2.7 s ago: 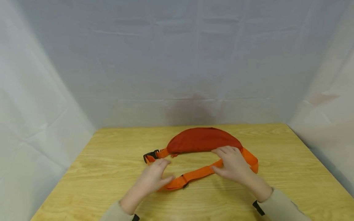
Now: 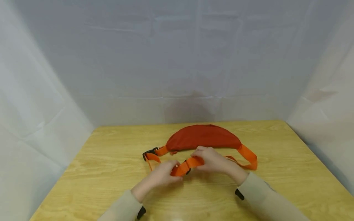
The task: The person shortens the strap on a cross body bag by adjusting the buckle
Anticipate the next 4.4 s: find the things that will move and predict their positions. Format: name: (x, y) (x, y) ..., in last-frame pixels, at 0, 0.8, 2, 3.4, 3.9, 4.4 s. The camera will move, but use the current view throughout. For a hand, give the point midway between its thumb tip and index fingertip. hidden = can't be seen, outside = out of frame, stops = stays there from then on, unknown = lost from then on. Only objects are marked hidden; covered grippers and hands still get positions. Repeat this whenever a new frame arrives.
left hand: (177, 170) (180, 155) (180, 155) (187, 150) stops
right hand: (188, 161) (193, 151) (194, 158) (196, 147) (196, 145) (193, 146)

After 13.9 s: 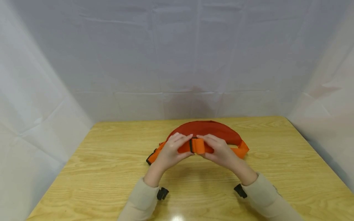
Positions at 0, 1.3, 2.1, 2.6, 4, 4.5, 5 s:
left hand: (188, 144) (181, 144) (173, 148) (167, 148) (155, 146) (154, 147) (161, 147)

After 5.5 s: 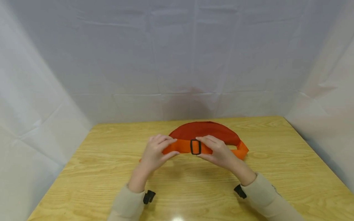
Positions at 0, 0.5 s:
left hand: (174, 146) (184, 147)

